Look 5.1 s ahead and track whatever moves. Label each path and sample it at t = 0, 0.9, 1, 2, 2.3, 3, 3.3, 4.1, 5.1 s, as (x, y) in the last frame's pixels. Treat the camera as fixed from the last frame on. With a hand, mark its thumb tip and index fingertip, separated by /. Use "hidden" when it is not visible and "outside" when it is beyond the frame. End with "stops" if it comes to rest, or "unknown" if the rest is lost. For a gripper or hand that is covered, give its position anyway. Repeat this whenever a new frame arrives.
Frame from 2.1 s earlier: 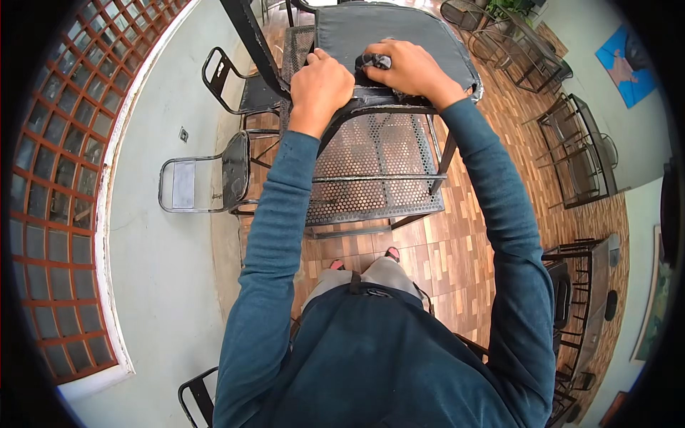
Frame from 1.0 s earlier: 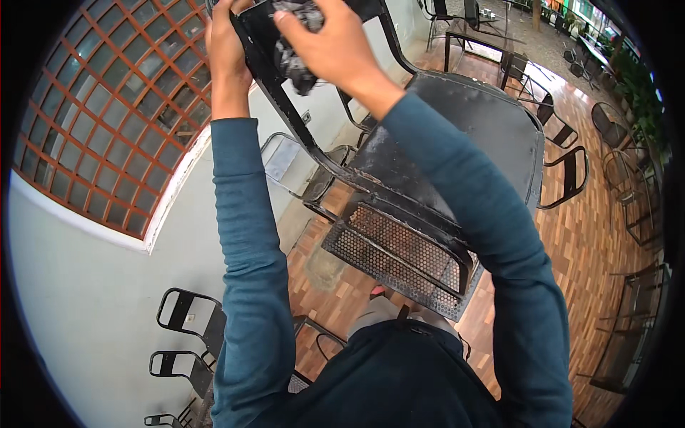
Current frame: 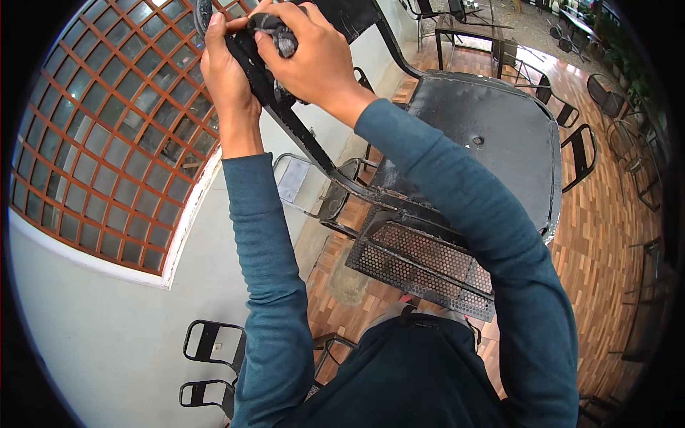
dark gray crumpled cloth: (278, 37) (275, 52) (271, 57) (277, 40) (267, 46) (271, 58) (275, 68) (276, 54) (307, 37)
left hand: (210, 23)/(243, 18) (210, 20)/(238, 6) (210, 18)/(238, 4) (214, 13)/(245, 2) (212, 21)/(241, 8) (210, 20)/(240, 8) (208, 27)/(238, 12) (197, 31)/(218, 27) (191, 36)/(219, 32)
right hand: (261, 38)/(264, 18) (258, 54)/(259, 30) (253, 54)/(254, 29) (257, 43)/(261, 21) (250, 48)/(254, 25) (253, 64)/(255, 38) (258, 73)/(261, 46) (260, 58)/(263, 39) (302, 24)/(308, 17)

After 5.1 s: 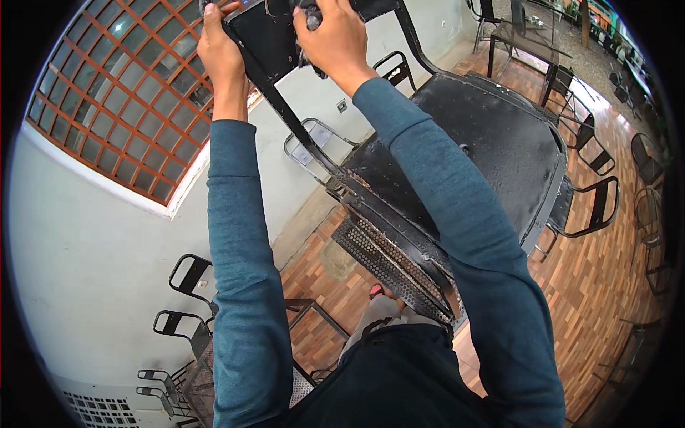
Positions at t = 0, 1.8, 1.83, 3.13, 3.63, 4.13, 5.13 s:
dark gray crumpled cloth: (308, 21) (318, 29) (324, 26) (311, 48) (292, 35) (281, 35) (283, 48)
right hand: (304, 9)/(313, 2) (295, 20)/(305, 18) (298, 21)/(308, 18) (287, 5)/outside (280, 25)/(277, 5) (272, 25)/(270, 4) (274, 39)/(266, 17)

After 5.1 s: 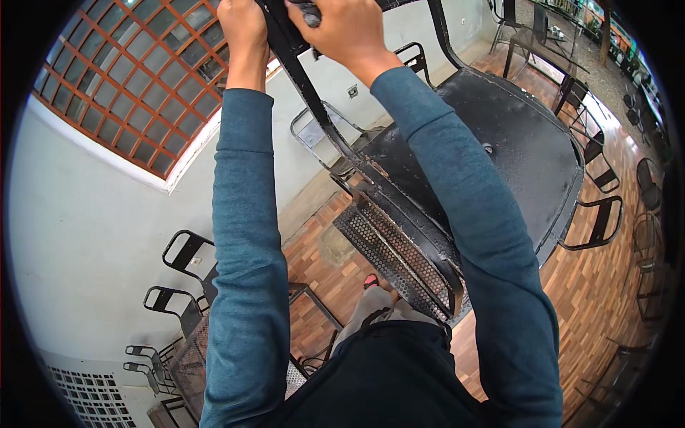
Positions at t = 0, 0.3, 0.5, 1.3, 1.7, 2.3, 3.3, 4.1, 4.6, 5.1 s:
dark gray crumpled cloth: (309, 17) (319, 18) (330, 16) (335, 43) (328, 27) (336, 19) (345, 19) (337, 14) (329, 10) (328, 38)
left hand: outside outside outside outside outside outside outside outside/(261, 5) outside/(265, 2) outside
right hand: (301, 7)/outside (308, 7)/outside (311, 4)/outside outside (313, 4)/outside (320, 2)/outside (328, 8)/outside (322, 3)/outside outside outside

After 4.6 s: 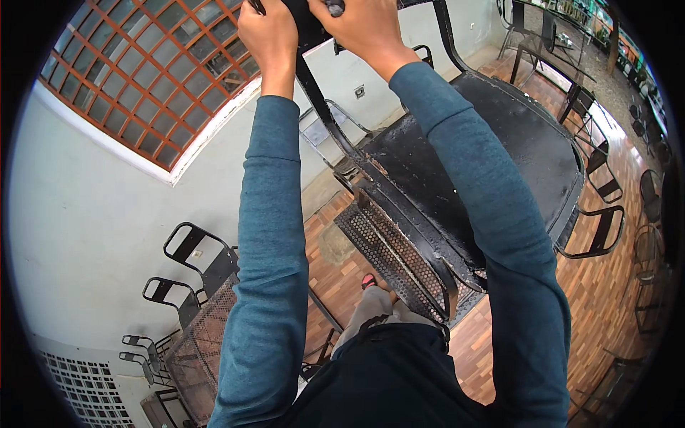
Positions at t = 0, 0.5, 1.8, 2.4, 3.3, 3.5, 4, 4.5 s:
dark gray crumpled cloth: (335, 10) (333, 37) (335, 9) (341, 9) (330, 48) (342, 35) (335, 40) (342, 42)

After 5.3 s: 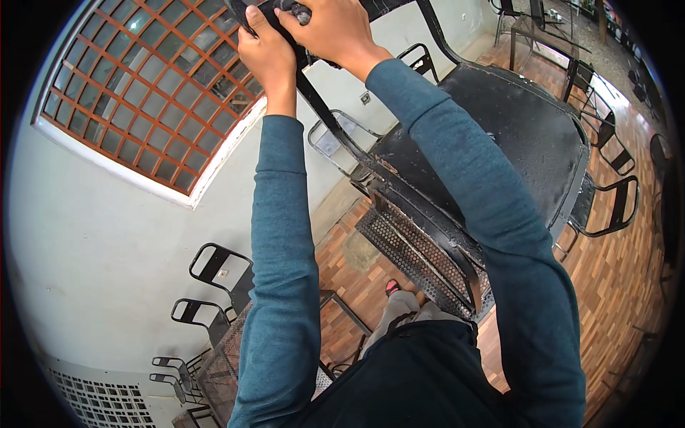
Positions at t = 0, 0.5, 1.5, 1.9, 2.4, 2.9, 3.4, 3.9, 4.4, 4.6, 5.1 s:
dark gray crumpled cloth: (300, 15) (298, 16) outside outside outside outside outside outside outside outside outside
left hand: (248, 10)/(272, 20) (249, 10)/(271, 19) (253, 7)/(270, 29) outside outside outside outside stops
right hand: (283, 13)/outside (289, 14)/outside outside outside outside outside outside outside outside outside outside

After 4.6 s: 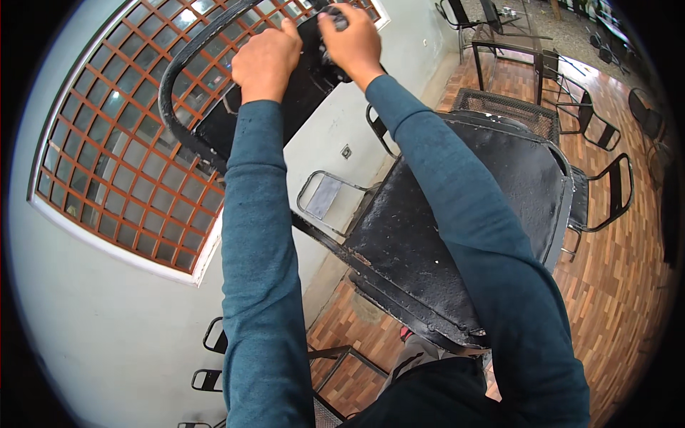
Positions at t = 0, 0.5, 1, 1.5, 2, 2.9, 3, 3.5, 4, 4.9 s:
dark gray crumpled cloth: (334, 34) (339, 42) (338, 47) (330, 43) (327, 46) (331, 56) (332, 56) (309, 59) (298, 59) (304, 62)
left hand: (285, 23)/(273, 46) (289, 23)/(273, 46) (288, 22)/(275, 45) (289, 22)/(275, 46) (287, 23)/(277, 47) (286, 25)/(275, 49) (286, 26)/(273, 50) (266, 39)/(250, 65) stops
right hand: (323, 20)/(331, 12) (328, 28)/(334, 20) (325, 30)/(335, 20) (319, 26)/(329, 17) (314, 32)/(322, 21) (318, 43)/(325, 32) (317, 43)/(324, 32) (300, 57)/(304, 43) (290, 59)/(293, 45) (294, 61)/(299, 46)

